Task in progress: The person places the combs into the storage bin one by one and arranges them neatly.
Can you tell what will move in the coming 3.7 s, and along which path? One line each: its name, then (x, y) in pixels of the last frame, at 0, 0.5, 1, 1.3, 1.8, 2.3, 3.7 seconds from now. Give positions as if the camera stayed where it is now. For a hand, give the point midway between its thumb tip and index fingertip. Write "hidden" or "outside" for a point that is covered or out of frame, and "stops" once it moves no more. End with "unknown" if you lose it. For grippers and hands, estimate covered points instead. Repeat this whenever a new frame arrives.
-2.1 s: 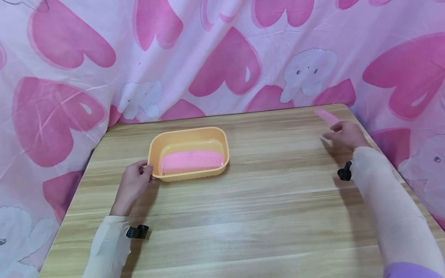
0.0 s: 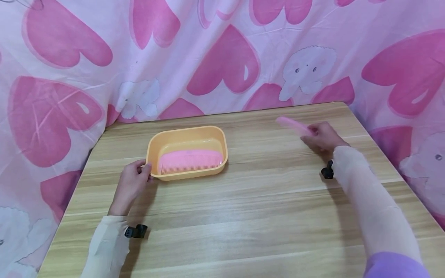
pink plastic comb: (296, 127) (273, 133) (264, 143) (262, 143) (261, 144) (254, 134) (181, 153)
right hand: (305, 134) (286, 139) (275, 145) (273, 148) (272, 147) (268, 137) (191, 153)

